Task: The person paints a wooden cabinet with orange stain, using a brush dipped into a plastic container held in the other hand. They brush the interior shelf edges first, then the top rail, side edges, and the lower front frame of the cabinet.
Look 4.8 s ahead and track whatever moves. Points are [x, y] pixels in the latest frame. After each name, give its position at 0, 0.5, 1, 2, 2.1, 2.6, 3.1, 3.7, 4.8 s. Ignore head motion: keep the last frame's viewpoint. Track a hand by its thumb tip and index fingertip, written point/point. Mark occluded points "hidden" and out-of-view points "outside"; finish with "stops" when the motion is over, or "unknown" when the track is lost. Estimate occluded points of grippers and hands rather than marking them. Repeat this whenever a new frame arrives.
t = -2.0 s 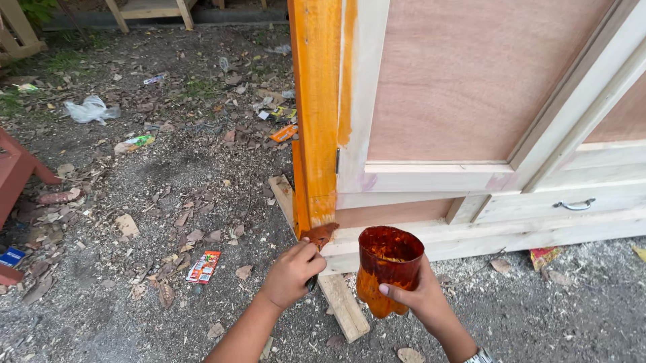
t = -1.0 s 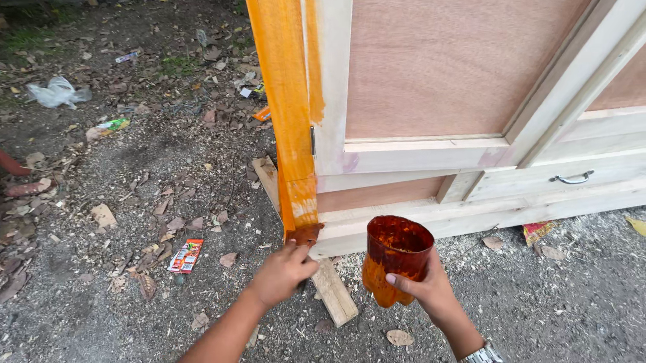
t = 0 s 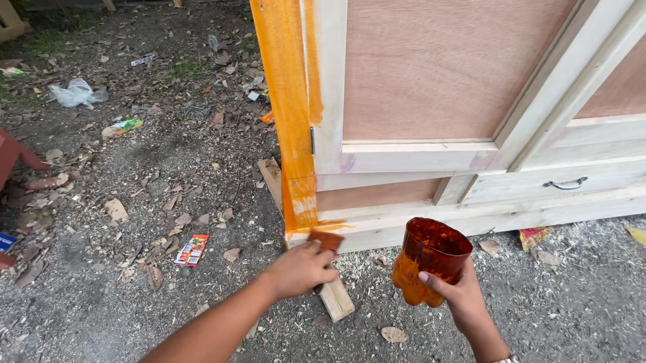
stain-covered paintbrush: [323, 246] [289, 236] [259, 221] [352, 241] [354, 237] [458, 226] [484, 213] [416, 221] [266, 233]
cut plastic bottle stain container: [431, 261] [399, 259] [354, 242] [489, 252] [497, 247] [517, 261] [533, 248] [504, 231] [462, 246]
left hand: [323, 277]/[328, 275] [276, 261]/[286, 250] [253, 245]/[252, 245] [342, 260]/[351, 254] [344, 258]/[355, 249] [449, 248]/[461, 240] [487, 234]/[496, 224] [409, 242]/[417, 237] [271, 233]/[264, 237]
right hand: [424, 275]/[443, 243] [390, 275]/[410, 237] [347, 265]/[361, 211] [494, 283]/[493, 224] [502, 277]/[498, 219] [526, 288]/[509, 236] [535, 272]/[529, 232] [504, 257]/[503, 213] [472, 276]/[459, 224]

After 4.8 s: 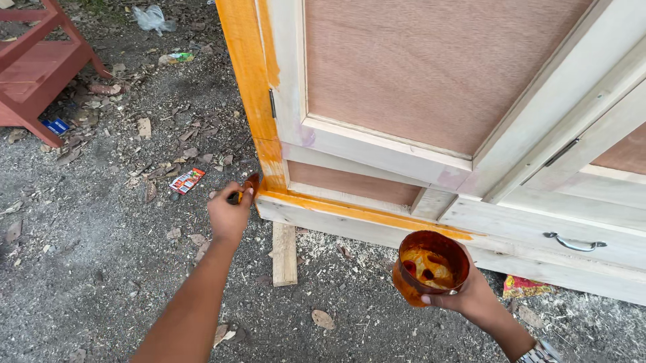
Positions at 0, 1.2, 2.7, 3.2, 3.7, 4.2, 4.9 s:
stain-covered paintbrush: [246, 189] [319, 214] [391, 235] [524, 256] [464, 238] [334, 210] [262, 195]
cut plastic bottle stain container: [429, 268] [457, 276] [503, 285] [578, 316] [560, 297] [479, 271] [469, 273]
left hand: [250, 190]/[243, 192] [347, 223]/[361, 215] [365, 250]/[371, 232] [496, 264]/[495, 254] [437, 252]/[438, 241] [311, 224]/[313, 216] [260, 214]/[256, 212]
right hand: [424, 301]/[439, 245] [450, 310]/[463, 258] [491, 319]/[512, 265] [561, 345]/[589, 296] [541, 327]/[570, 282] [466, 301]/[487, 249] [459, 304]/[477, 251]

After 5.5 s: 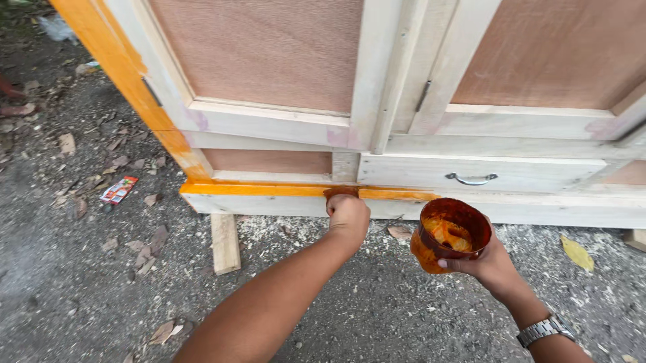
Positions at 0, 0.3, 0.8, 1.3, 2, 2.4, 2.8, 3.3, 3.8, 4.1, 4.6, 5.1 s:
stain-covered paintbrush: [340, 195] [417, 204] [427, 196] [350, 198] [425, 204] [348, 203] [265, 199] [369, 201] [431, 201] [420, 204] [377, 191] [420, 194]
cut plastic bottle stain container: [449, 235] [504, 249] [493, 249] [470, 240] [473, 241] [458, 236] [414, 224] [476, 240] [488, 242] stops
left hand: [350, 216]/[347, 217] [402, 218]/[401, 213] [401, 208]/[403, 193] [329, 225]/[331, 194] [407, 221]/[406, 197] [323, 229]/[329, 202] [257, 226]/[250, 206] [378, 229]/[365, 207] [421, 221]/[438, 203] [393, 220]/[413, 209] [388, 187]/[363, 190] [399, 199]/[400, 200]
right hand: [439, 264]/[459, 216] [488, 277]/[504, 236] [479, 276]/[500, 235] [457, 267]/[477, 222] [458, 267]/[477, 224] [443, 263]/[459, 222] [405, 253]/[421, 206] [464, 265]/[487, 222] [474, 268]/[494, 229] [472, 263]/[492, 225] [470, 260]/[495, 218] [473, 264]/[494, 225]

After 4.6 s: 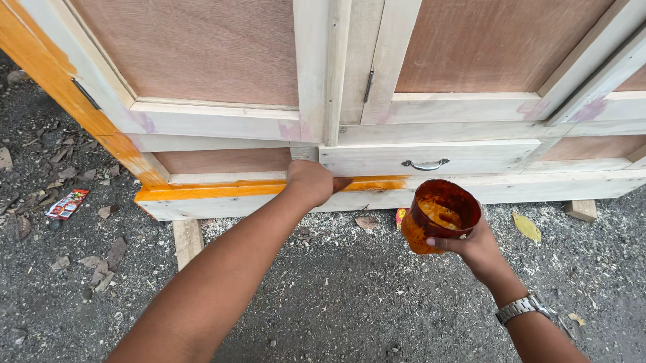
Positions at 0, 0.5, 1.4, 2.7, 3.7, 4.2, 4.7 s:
stain-covered paintbrush: [339, 185] [382, 184] [237, 189] [246, 187] [198, 190] [237, 191] [178, 196]
cut plastic bottle stain container: [441, 217] [444, 220] [388, 211] [368, 216] [318, 212] [347, 204] [344, 204]
left hand: [350, 179]/[326, 184] [362, 191]/[364, 192] [215, 207]/[219, 204] [229, 207]/[224, 205] [223, 201]/[222, 204] [228, 209]/[228, 211] [172, 213]/[170, 217]
right hand: [427, 243]/[448, 202] [431, 246]/[449, 208] [378, 239]/[393, 192] [362, 244]/[374, 196] [315, 242]/[324, 187] [336, 230]/[355, 185] [334, 232]/[353, 185]

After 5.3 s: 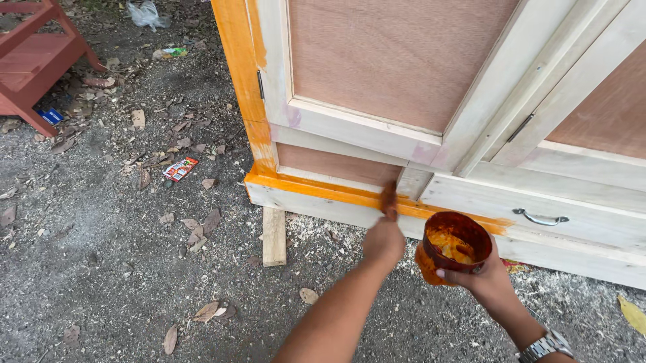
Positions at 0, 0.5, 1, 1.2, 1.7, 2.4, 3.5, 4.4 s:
stain-covered paintbrush: [390, 204] [325, 194] [263, 189] [282, 185] [323, 192] [408, 221] [389, 224] [399, 198]
cut plastic bottle stain container: [453, 248] [447, 239] [435, 238] [441, 244] [456, 249] [501, 268] [479, 255] [477, 258]
left hand: [388, 221]/[387, 226] [307, 207]/[305, 210] [274, 195]/[278, 198] [293, 191]/[294, 194] [336, 201]/[336, 202] [416, 234]/[418, 242] [384, 241]/[377, 245] [405, 223]/[396, 222]
right hand: [439, 272]/[464, 232] [433, 261]/[458, 224] [423, 262]/[449, 223] [428, 268]/[452, 227] [441, 275]/[468, 233] [481, 293]/[515, 253] [461, 282]/[492, 238] [460, 285]/[488, 241]

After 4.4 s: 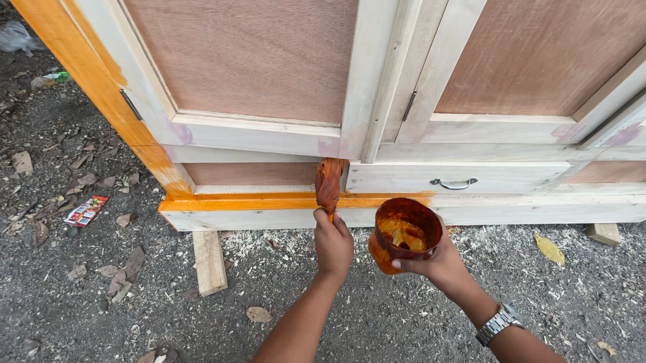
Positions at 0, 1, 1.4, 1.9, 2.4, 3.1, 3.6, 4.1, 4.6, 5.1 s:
stain-covered paintbrush: [328, 192] [339, 200] [339, 208] [339, 209] [339, 200] [336, 206] [334, 201] [338, 210] [331, 185] [330, 205]
cut plastic bottle stain container: [405, 235] [415, 236] [414, 234] [419, 233] [415, 230] [421, 228] [415, 231] [409, 229] stops
left hand: [338, 215]/[330, 216] [347, 230]/[341, 230] [338, 239]/[334, 230] [340, 236]/[336, 233] [340, 229]/[334, 223] [335, 240]/[329, 227] [336, 229]/[328, 221] [337, 242]/[330, 227] [331, 209]/[321, 203] [324, 231]/[317, 224]
right hand: [393, 264]/[413, 216] [401, 264]/[422, 220] [400, 261]/[423, 219] [404, 261]/[428, 216] [403, 260]/[423, 213] [406, 257]/[432, 209] [401, 261]/[427, 210] [395, 259]/[419, 211] [391, 254]/[414, 206] [396, 256]/[419, 209]

